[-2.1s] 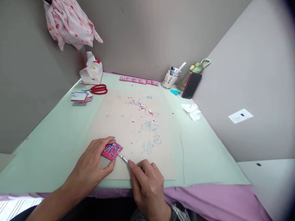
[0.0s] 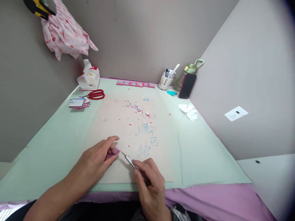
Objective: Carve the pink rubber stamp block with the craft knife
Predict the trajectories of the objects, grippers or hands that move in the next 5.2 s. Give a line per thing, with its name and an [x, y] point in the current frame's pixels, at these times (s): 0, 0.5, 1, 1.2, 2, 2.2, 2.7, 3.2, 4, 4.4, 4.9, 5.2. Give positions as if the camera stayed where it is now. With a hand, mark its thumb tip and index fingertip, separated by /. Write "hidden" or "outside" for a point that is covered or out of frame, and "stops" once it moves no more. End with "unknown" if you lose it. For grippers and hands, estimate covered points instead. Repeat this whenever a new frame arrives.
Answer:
pink rubber stamp block: [111, 154] [115, 155] [109, 155] [109, 155] [78, 90] [105, 95] [117, 103] [120, 102] [122, 104] [123, 106] [121, 109] [116, 115]
silver craft knife: [129, 160] [130, 160] [166, 151] [162, 154] [135, 116] [155, 109] [166, 110] [153, 112] [132, 100] [132, 102] [130, 104] [127, 105]
left hand: [116, 152]/[119, 141] [115, 152]/[122, 144] [117, 141]/[118, 119] [105, 160]/[113, 136] [82, 100]/[65, 66] [107, 99]/[101, 82] [118, 105]/[112, 100] [120, 106]/[114, 97] [120, 110]/[116, 102] [119, 108]/[120, 107] [118, 108]/[120, 114] [117, 110]/[122, 114]
right hand: [138, 170]/[131, 163] [139, 169]/[133, 164] [158, 154]/[150, 154] [161, 157]/[146, 165] [127, 111]/[122, 120] [150, 105]/[145, 111] [168, 112]/[166, 114] [152, 114]/[150, 122] [126, 104]/[127, 109] [127, 105]/[127, 109] [124, 108]/[126, 114] [126, 106]/[128, 115]

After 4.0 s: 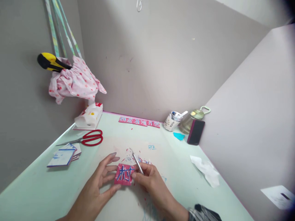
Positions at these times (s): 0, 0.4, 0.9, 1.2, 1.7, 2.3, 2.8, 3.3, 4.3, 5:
pink rubber stamp block: [124, 174] [125, 176] [121, 181] [113, 191] stops
silver craft knife: [138, 163] [137, 164] [134, 169] [130, 171] [131, 189] [126, 191] [125, 191] [124, 191] stops
left hand: [120, 179]/[115, 157] [119, 174]/[119, 165] [117, 173]/[118, 180] [115, 175]/[120, 179] [108, 202]/[116, 186] [110, 200]/[116, 186] [112, 199]/[116, 185] stops
right hand: [130, 174]/[129, 176] [130, 173]/[130, 175] [126, 182]/[128, 185] [129, 177]/[130, 188] [139, 191]/[129, 193] [140, 196]/[129, 191] [138, 199]/[129, 195] [137, 201]/[127, 193] [138, 200]/[128, 192] [137, 198]/[128, 191]

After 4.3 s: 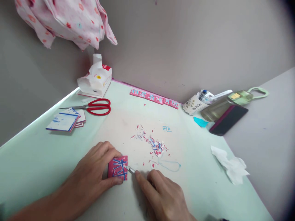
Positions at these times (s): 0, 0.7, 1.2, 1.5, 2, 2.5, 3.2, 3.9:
silver craft knife: [131, 170] [132, 170] [131, 169] [132, 170] [132, 169] [132, 169] [143, 161] [133, 171]
left hand: [120, 172]/[122, 163] [119, 174]/[123, 163] [118, 172]/[122, 163] [118, 175]/[123, 163] [118, 173]/[123, 163] [118, 173]/[123, 163] [117, 173]/[122, 162] [115, 173]/[120, 155]
right hand: [149, 187]/[137, 173] [149, 186]/[137, 172] [150, 187]/[137, 173] [149, 188]/[137, 174] [149, 185]/[137, 172] [150, 184]/[137, 172] [153, 169]/[144, 165] [154, 185]/[139, 176]

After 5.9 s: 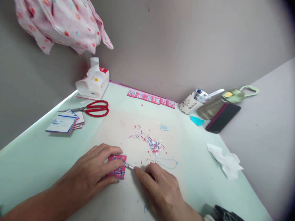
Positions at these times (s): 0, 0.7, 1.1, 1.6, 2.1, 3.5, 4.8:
silver craft knife: [130, 166] [135, 170] [133, 167] [131, 167] [133, 169] [143, 163] [132, 159]
left hand: [118, 170]/[123, 166] [121, 174]/[127, 169] [120, 171]/[128, 165] [121, 172]/[124, 160] [119, 171]/[124, 162] [114, 168]/[120, 160] [116, 164]/[120, 154]
right hand: [147, 179]/[135, 169] [150, 181]/[139, 173] [146, 179]/[136, 172] [144, 178]/[133, 162] [143, 181]/[125, 165] [150, 168]/[139, 153] [143, 173]/[134, 164]

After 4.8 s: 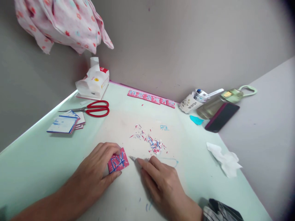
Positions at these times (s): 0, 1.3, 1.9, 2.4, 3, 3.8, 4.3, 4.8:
silver craft knife: [134, 159] [131, 164] [129, 162] [130, 166] [128, 168] [137, 172] [134, 173] [145, 155]
right hand: [145, 172]/[136, 163] [145, 179]/[133, 166] [145, 178]/[134, 163] [144, 179]/[132, 167] [142, 177]/[130, 171] [138, 177]/[124, 168] [139, 178]/[125, 169] [153, 163]/[145, 154]

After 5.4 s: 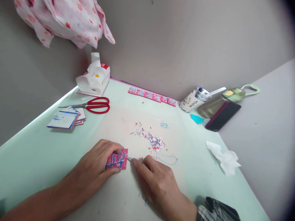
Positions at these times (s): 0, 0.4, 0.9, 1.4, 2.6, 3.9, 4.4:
silver craft knife: [130, 159] [129, 157] [132, 150] [130, 160] hidden [129, 158] [140, 152]
left hand: [119, 162]/[122, 154] [118, 162]/[121, 154] [117, 162]/[120, 155] [116, 163]/[120, 154] [121, 163]/[122, 156] [120, 163]/[122, 156] [114, 166]/[120, 154]
right hand: [142, 170]/[132, 162] [144, 173]/[133, 161] [143, 168]/[134, 153] [144, 174]/[132, 164] [141, 172]/[127, 156] [144, 173]/[131, 160] [145, 161]/[140, 149]

